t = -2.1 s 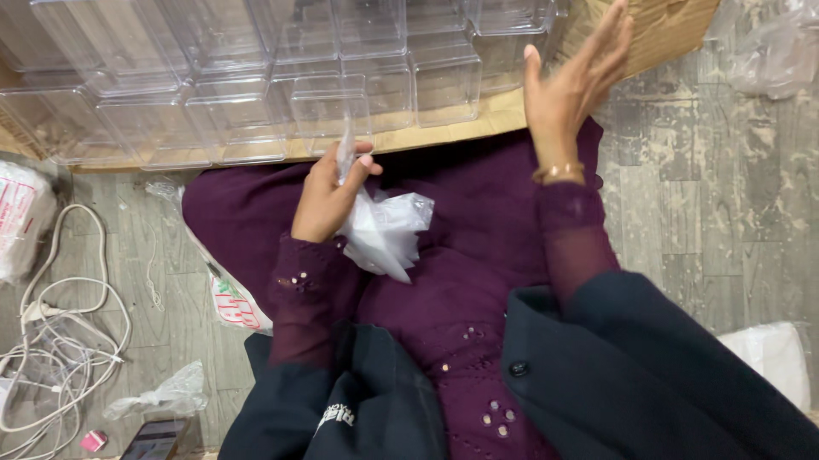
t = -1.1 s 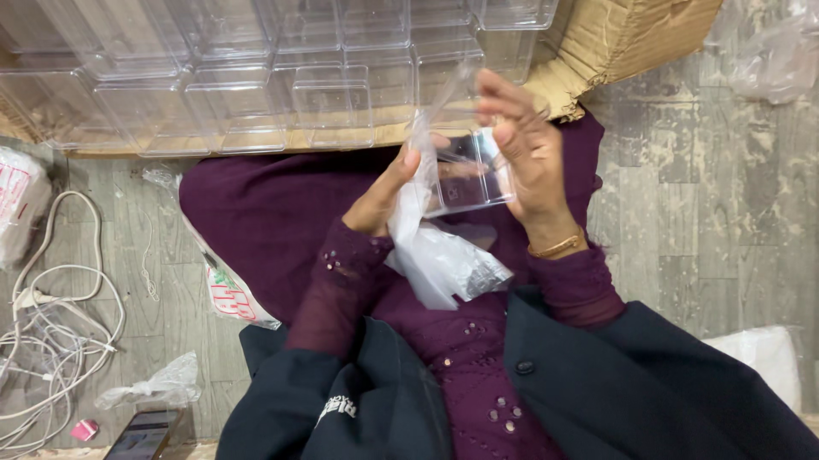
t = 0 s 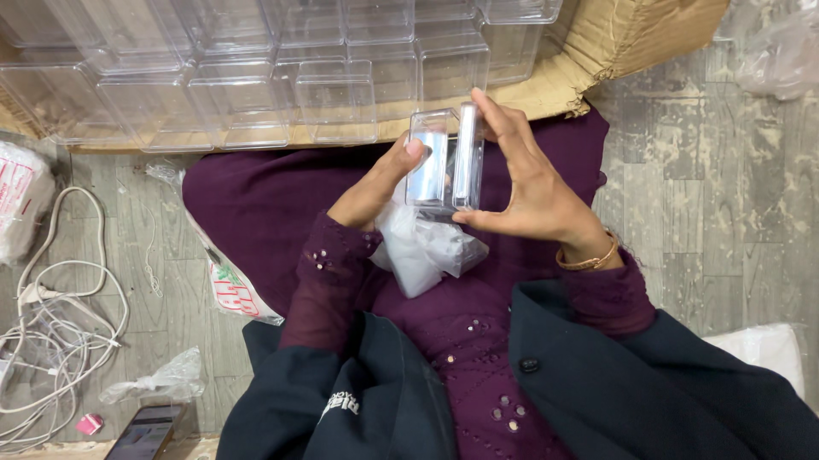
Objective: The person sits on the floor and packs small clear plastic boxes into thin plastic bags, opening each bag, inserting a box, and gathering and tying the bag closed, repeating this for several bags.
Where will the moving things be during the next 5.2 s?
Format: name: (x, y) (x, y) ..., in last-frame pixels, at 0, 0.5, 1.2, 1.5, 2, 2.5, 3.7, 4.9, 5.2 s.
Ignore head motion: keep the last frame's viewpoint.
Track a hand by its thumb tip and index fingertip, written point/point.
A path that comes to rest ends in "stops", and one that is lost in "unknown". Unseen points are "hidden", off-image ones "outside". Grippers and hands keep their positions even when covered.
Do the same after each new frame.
clear plastic box: (444, 160) (450, 169) (464, 88) (464, 88) (464, 88) (464, 88) (464, 88) (510, 152) (649, 169)
bunch of thin plastic bags: (422, 245) (422, 248) (426, 196) (442, 218) (398, 207) (436, 212) (422, 196) (425, 194) (438, 197)
thin clear plastic bag: hidden hidden hidden hidden (507, 176) (488, 184) (508, 155) (494, 183) (646, 169)
left hand: (417, 144)/(439, 123) (425, 150)/(449, 129) (423, 144)/(437, 141) (458, 181)/(469, 170) (375, 147)/(390, 119) (445, 159)/(446, 144) (442, 119)/(426, 122) (453, 111)/(450, 114) (445, 127)/(449, 128)
right hand: (456, 221)/(478, 93) (454, 231)/(473, 106) (471, 141)/(474, 112) (472, 131)/(467, 130) (511, 125)/(511, 112) (484, 150)/(478, 145) (565, 120)/(552, 117) (543, 138)/(521, 135) (705, 177)/(682, 162)

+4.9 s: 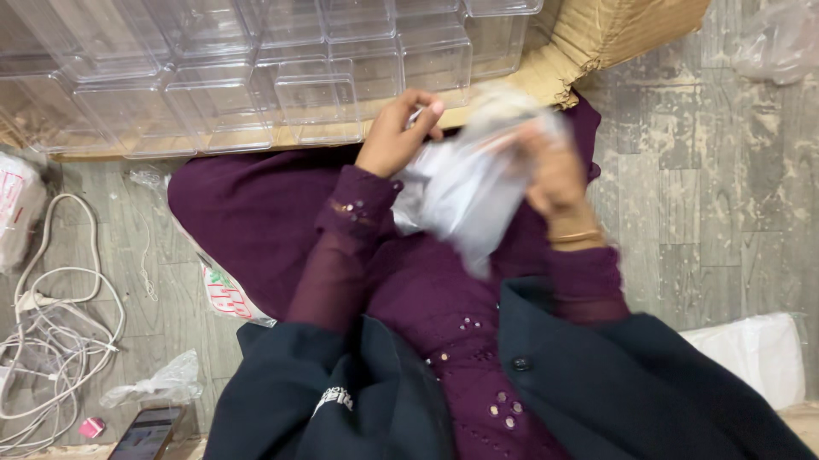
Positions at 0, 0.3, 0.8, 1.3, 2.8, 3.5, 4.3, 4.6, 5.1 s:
clear plastic box: (499, 147) (644, 160) hidden hidden hidden hidden hidden hidden hidden
clear plastic box: (435, 57) (435, 57) (435, 57) (435, 57) (476, 126) (614, 155) hidden hidden hidden
bunch of thin plastic bags: (415, 192) (428, 194) (437, 195) (443, 178) (438, 178) (489, 165) (455, 154) (451, 154) (428, 169)
thin clear plastic bag: (484, 179) (641, 160) hidden hidden hidden hidden hidden hidden hidden
thin clear plastic bag: hidden hidden hidden hidden (485, 157) (609, 166) hidden hidden hidden
left hand: (440, 106)/(437, 109) (432, 123)/(437, 124) (434, 105)/(448, 109) (435, 128)/(436, 100) (422, 97)/(432, 92) (502, 94)/(499, 75) (436, 72)/(449, 54) (448, 114)/(445, 101) (427, 113)/(433, 117)
right hand: (532, 132)/(511, 129) (701, 166)/(678, 151) (637, 82)/(638, 65) (458, 160)/(462, 144) (515, 96)/(509, 84) (650, 136)/(627, 132) (473, 148)/(473, 129) (472, 137)/(474, 127) (465, 109)/(462, 99)

